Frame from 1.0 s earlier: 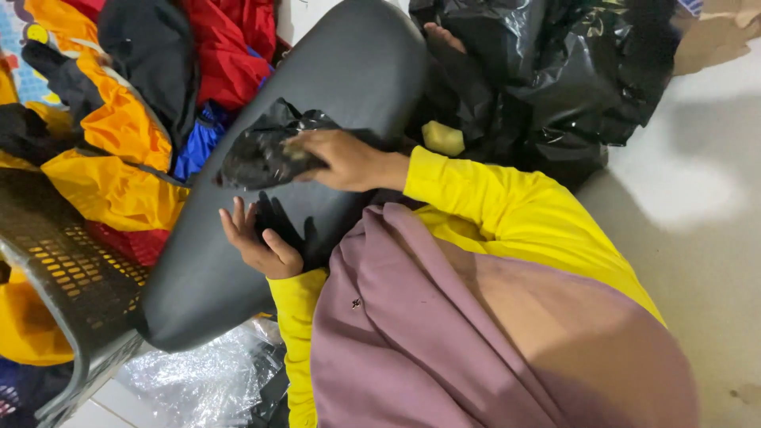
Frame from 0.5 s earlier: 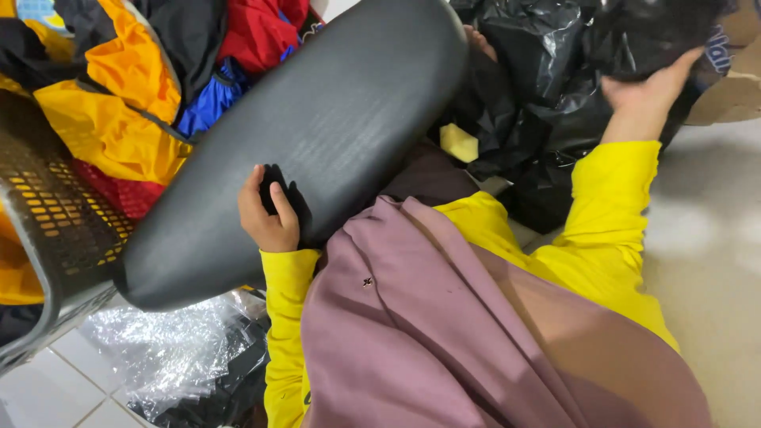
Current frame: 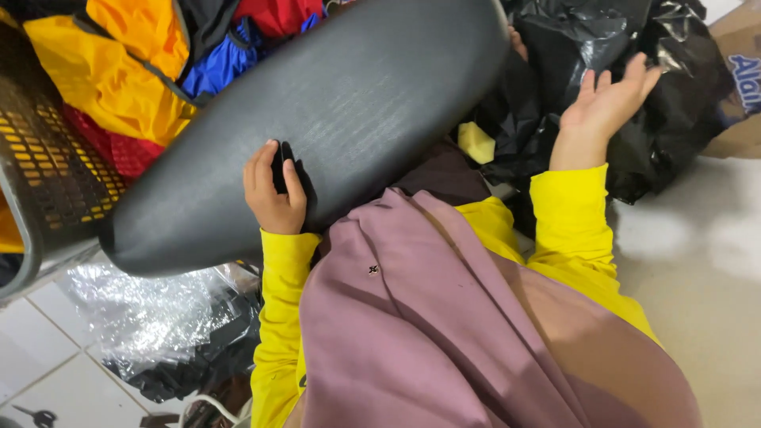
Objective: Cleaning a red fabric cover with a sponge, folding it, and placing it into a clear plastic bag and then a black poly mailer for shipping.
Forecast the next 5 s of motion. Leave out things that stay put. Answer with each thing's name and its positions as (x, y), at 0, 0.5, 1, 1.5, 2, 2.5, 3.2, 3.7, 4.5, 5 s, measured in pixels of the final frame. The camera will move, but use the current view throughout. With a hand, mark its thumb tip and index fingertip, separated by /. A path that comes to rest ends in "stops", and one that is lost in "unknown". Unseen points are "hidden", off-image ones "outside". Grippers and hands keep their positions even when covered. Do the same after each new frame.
black motorcycle seat: (315, 131) (331, 130) (324, 137) (321, 135) (311, 142) stops
red fabric cover with black trim: (279, 14) (279, 14) (279, 14) (279, 14) (279, 14) (279, 14) outside (159, 35) (253, 169) (251, 190)
black fabric cover: (208, 21) (208, 21) (208, 21) (208, 21) outside outside outside (223, 84) (236, 75) (236, 75)
left hand: (284, 162)/(276, 145) (251, 107)/(243, 85) (217, 66)/(214, 57) (216, 58)/(215, 51) (182, 41)/(172, 34) (192, 65)/(208, 70) (232, 66)/(235, 47) (274, 93)/(269, 81) (238, 145)/(268, 125) (315, 194)/(280, 166)
right hand: (642, 65)/(661, 69) (529, 33)/(521, 29) (566, 27)/(572, 27) outside outside outside outside (136, 31)/outside (374, 156)/(361, 147) (329, 223)/(319, 219)

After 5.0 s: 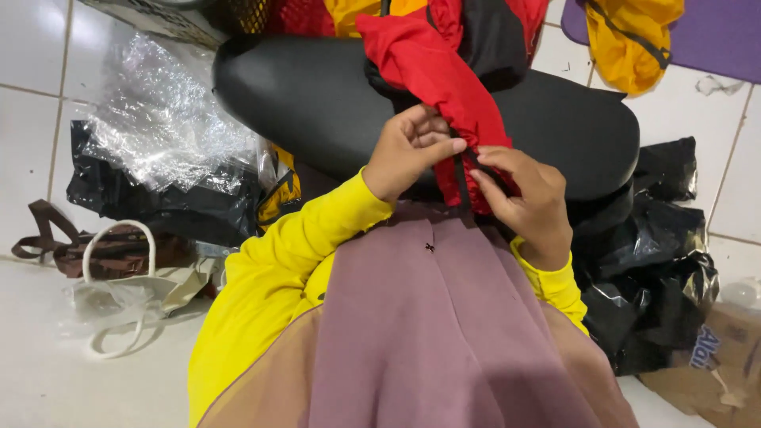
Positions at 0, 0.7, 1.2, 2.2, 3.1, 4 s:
black motorcycle seat: (422, 119) (422, 119) (422, 119) (422, 119) (422, 119) (453, 134)
red fabric cover with black trim: (452, 101) (464, 118) (536, 148) (492, 172) (477, 161) (440, 190)
left hand: (468, 147)/(458, 109) (487, 178)/(492, 156) (426, 82)/(447, 81) (451, 93)/(459, 64) (422, 75)/(425, 35) (352, 110)/(357, 99)
right hand: (472, 171)/(479, 159) (527, 205)/(513, 205) (659, 201)/(640, 196) (503, 231)/(516, 217) (524, 249)/(524, 253) (680, 189)/(666, 188)

